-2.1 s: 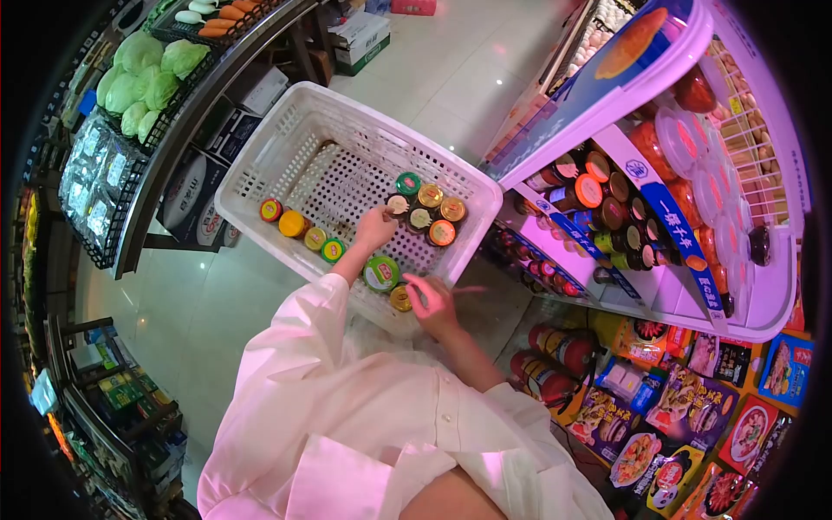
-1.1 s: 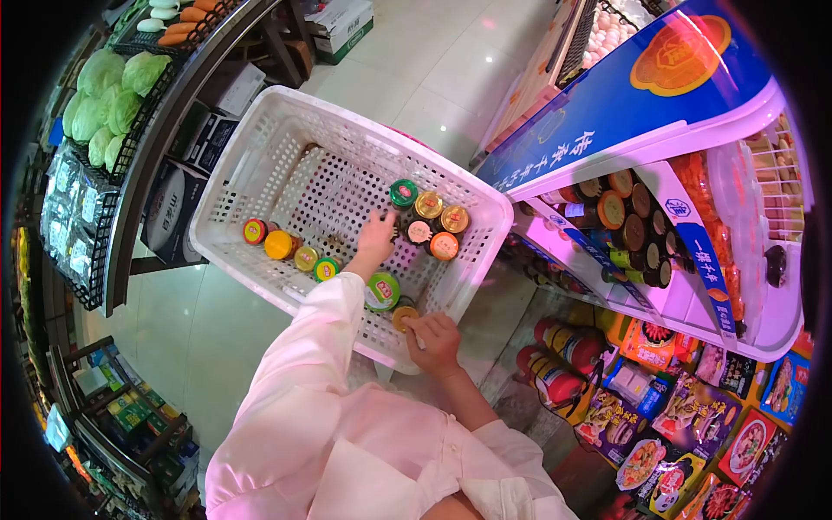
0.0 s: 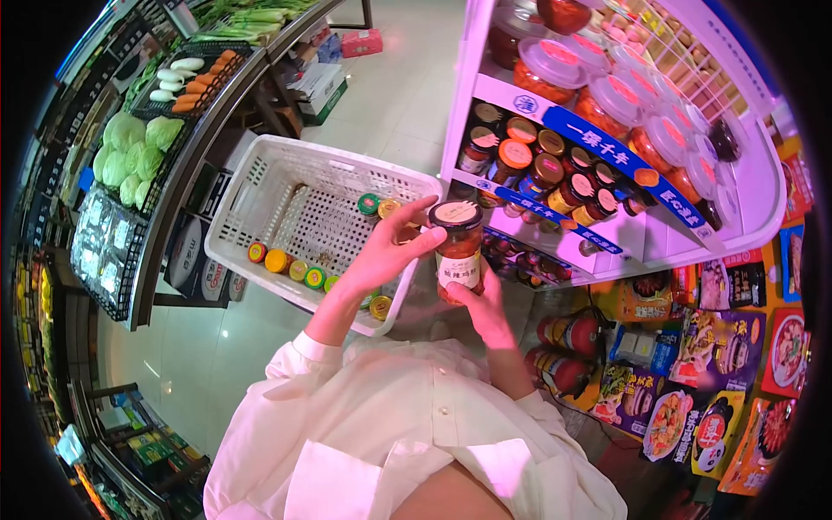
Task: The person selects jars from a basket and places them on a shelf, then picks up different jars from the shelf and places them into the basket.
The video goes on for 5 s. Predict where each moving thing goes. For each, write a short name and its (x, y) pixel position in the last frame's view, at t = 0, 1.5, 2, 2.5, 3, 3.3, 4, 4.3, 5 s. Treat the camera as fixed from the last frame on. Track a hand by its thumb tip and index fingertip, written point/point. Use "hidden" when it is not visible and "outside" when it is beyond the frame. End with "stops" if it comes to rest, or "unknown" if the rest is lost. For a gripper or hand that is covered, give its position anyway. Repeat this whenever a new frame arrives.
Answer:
black-lidded red chili sauce jar: (458, 251) (514, 253) (524, 264) (526, 266) (550, 276) (567, 293) (644, 235) (627, 214) (619, 202)
left hand: (441, 233)/(438, 202) (523, 249)/(516, 225) (533, 276)/(529, 239) (535, 279)/(532, 241) (542, 305)/(548, 246) (551, 316)/(572, 267) (551, 309)/(566, 277) (534, 301)/(543, 270) (528, 294)/(532, 268)
right hand: (448, 287)/(457, 248) (505, 283)/(517, 249) (512, 296)/(526, 257) (514, 300)/(527, 259) (552, 307)/(573, 264) (549, 310)/(578, 276) (635, 229)/(655, 233) (617, 208)/(637, 210) (607, 212)/(628, 199)

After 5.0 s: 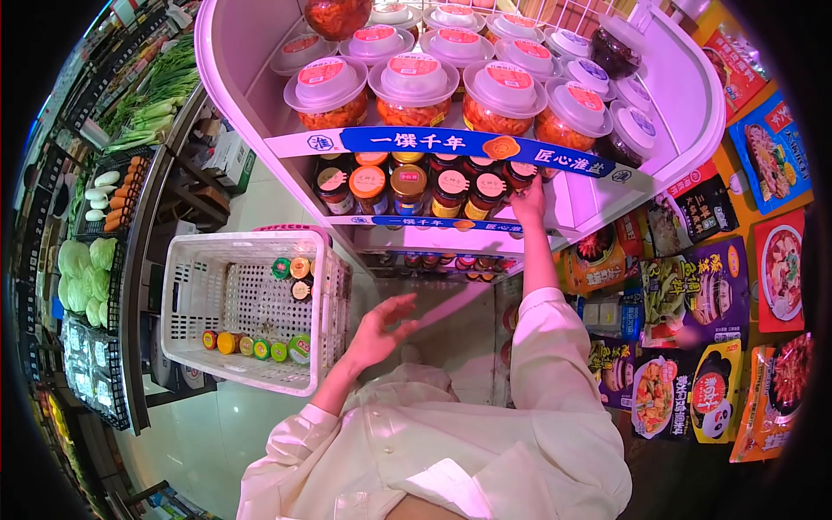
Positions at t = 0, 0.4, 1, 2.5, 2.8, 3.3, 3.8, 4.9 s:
green-lidded sauce jar: (282, 269) (282, 269) (282, 269) (232, 315) (236, 329) (314, 301) (348, 315) (436, 348)
left hand: (414, 326)/(414, 296) (400, 330)/(400, 302) (322, 308)/(318, 295) (234, 325)/(222, 305) (225, 336)/(222, 305) (304, 309)/(298, 276) (358, 329)/(349, 284) (444, 358)/(450, 308)
right hand: (508, 192)/(529, 168) (505, 185)/(526, 159) (335, 336)/(330, 325) (287, 347)/(281, 323) (265, 349)/(256, 304) (331, 327)/(339, 294) (355, 343)/(382, 297) (434, 345)/(460, 295)

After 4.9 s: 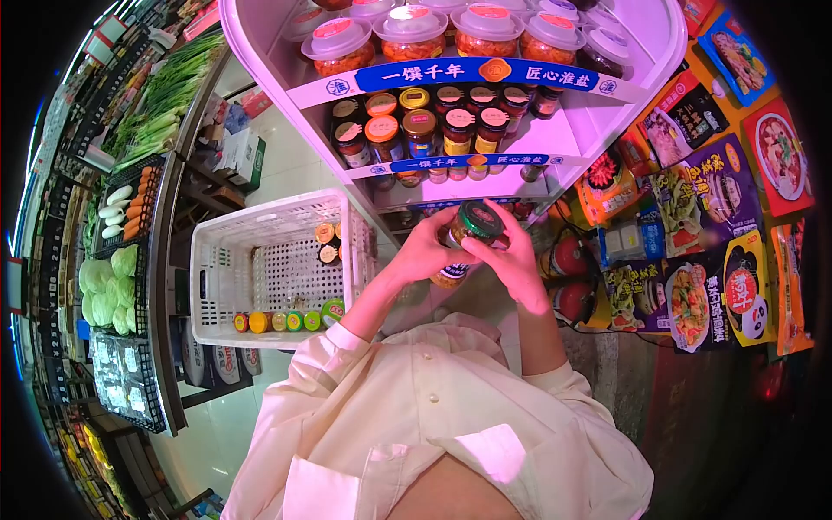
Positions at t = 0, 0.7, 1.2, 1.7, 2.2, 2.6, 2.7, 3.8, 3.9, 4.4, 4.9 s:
green-lidded sauce jar: (468, 239) (540, 151) (527, 126) (523, 129) stops
left hand: (478, 259)/(475, 213) (471, 253)/(463, 218) (449, 254)/(442, 228) (444, 257)/(438, 233) (436, 266)/(432, 241) (424, 271)/(420, 250) (423, 272)/(419, 251) (320, 275)/(313, 264) (320, 273)/(311, 257) (330, 270)/(330, 243) (328, 276)/(320, 256)
right hand: (466, 244)/(482, 199) (528, 161)/(555, 132) (517, 133)/(538, 108) (512, 136)/(531, 111) (512, 137)/(530, 112) (513, 137)/(531, 111) (511, 138)/(531, 113) (320, 310)/(308, 301) stops

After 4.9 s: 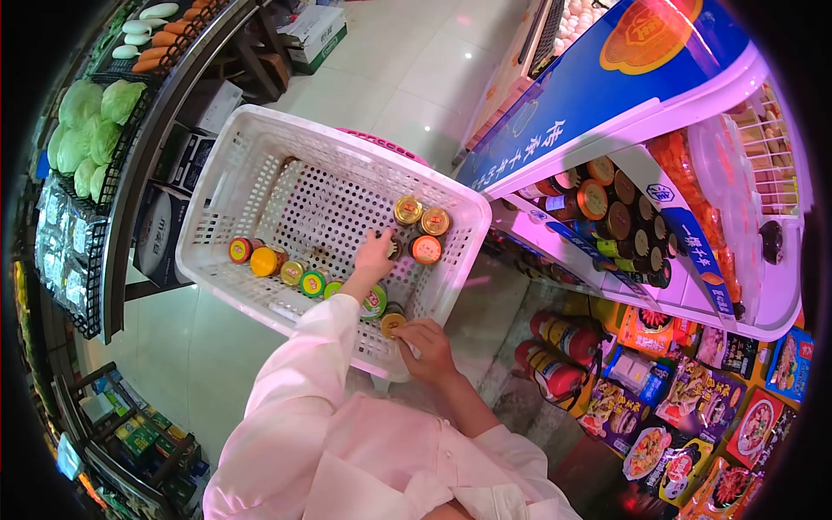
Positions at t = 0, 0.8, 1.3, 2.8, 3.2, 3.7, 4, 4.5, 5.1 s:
black-lidded red chili sauce jar: (389, 247) (458, 355) (562, 364) (622, 375) (656, 367) (683, 303) (681, 283) (673, 269) (670, 258)
left hand: (389, 265)/(391, 235) (460, 379)/(452, 312) (564, 376)/(555, 322) (602, 385)/(620, 348) (613, 386)/(645, 349) (578, 373)/(593, 337) (572, 372)/(581, 335) (567, 369)/(574, 336) (560, 377)/(564, 347)
right hand: (402, 340)/(397, 331) (441, 372)/(474, 324) (544, 383)/(545, 339) (601, 389)/(625, 359) (641, 367)/(655, 351) (676, 299)/(684, 296) (672, 278)/(683, 273) (660, 267)/(674, 261) (658, 257)/(675, 250)

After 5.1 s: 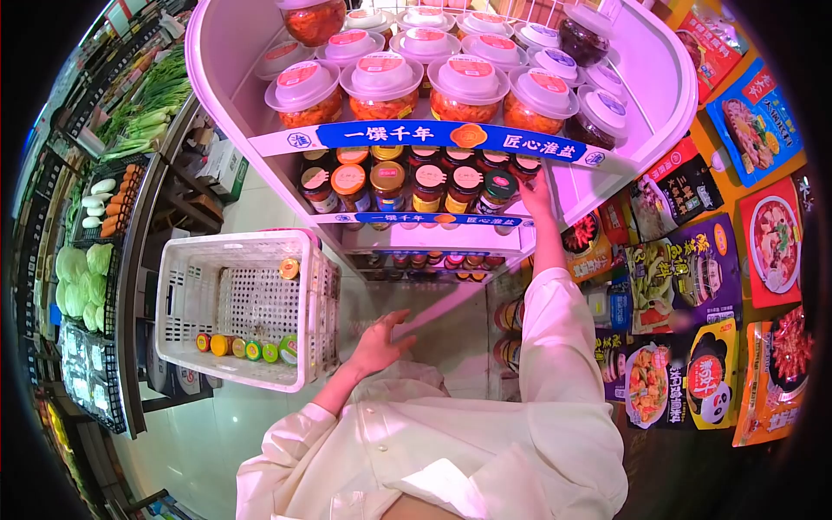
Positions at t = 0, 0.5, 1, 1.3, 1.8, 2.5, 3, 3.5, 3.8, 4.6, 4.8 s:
gold-lidded jar with green label: (288, 271) (288, 271) (288, 271) (288, 271) (288, 271) (292, 273) (255, 318) (271, 342) (327, 321) (337, 318) (332, 315)
left hand: (413, 340)/(407, 310) (402, 345)/(394, 318) (384, 341)/(380, 316) (330, 316)/(326, 300) (278, 299)/(271, 283) (292, 284)/(292, 262) (256, 325)/(248, 307) (266, 363)/(254, 322) (317, 353)/(298, 294) (331, 315)/(331, 288) (325, 312)/(324, 286)
right hand: (514, 177)/(530, 158) (518, 191)/(534, 171) (463, 258)/(473, 245) (339, 327)/(338, 309) (277, 362)/(268, 351) (279, 354)/(269, 346) (279, 356)/(270, 345) (283, 361)/(277, 319) (316, 357)/(325, 302) (343, 352)/(353, 298) (339, 351)/(347, 299)

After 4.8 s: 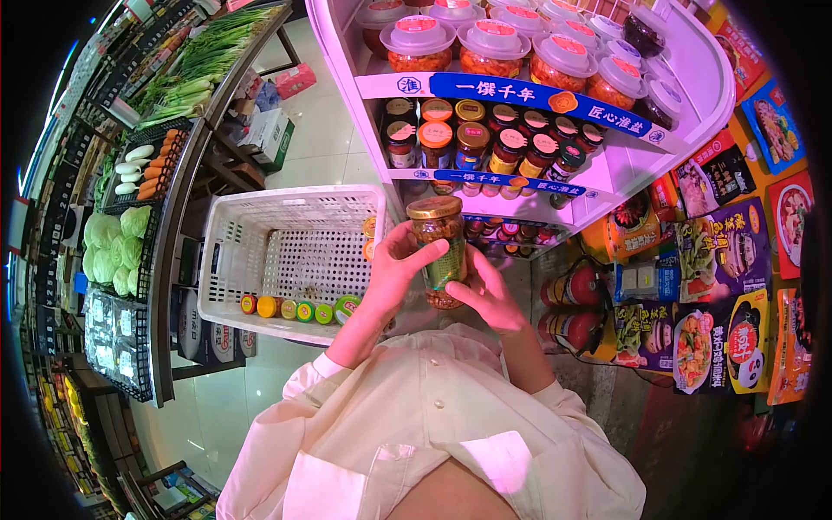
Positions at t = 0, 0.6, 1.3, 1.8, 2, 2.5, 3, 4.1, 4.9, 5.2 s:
gold-lidded jar with green label: (441, 251) (456, 256) (469, 247) (483, 253) (490, 253) (552, 243) (619, 177) (597, 163) (579, 161) (579, 161)
left hand: (442, 243)/(434, 222) (449, 251)/(439, 227) (479, 283)/(464, 233) (484, 288)/(469, 234) (490, 285)/(476, 230) (529, 271)/(524, 221) (511, 279)/(509, 248) (493, 288)/(488, 264) (388, 263)/(382, 250) (355, 262)/(346, 250)
right hand: (447, 286)/(452, 238) (470, 282)/(455, 247) (467, 301)/(472, 246) (490, 290)/(506, 232) (498, 290)/(515, 229) (530, 258)/(564, 220) (605, 181)/(633, 163) (584, 167)/(608, 148) (410, 279)/(405, 258) (352, 299)/(342, 284)

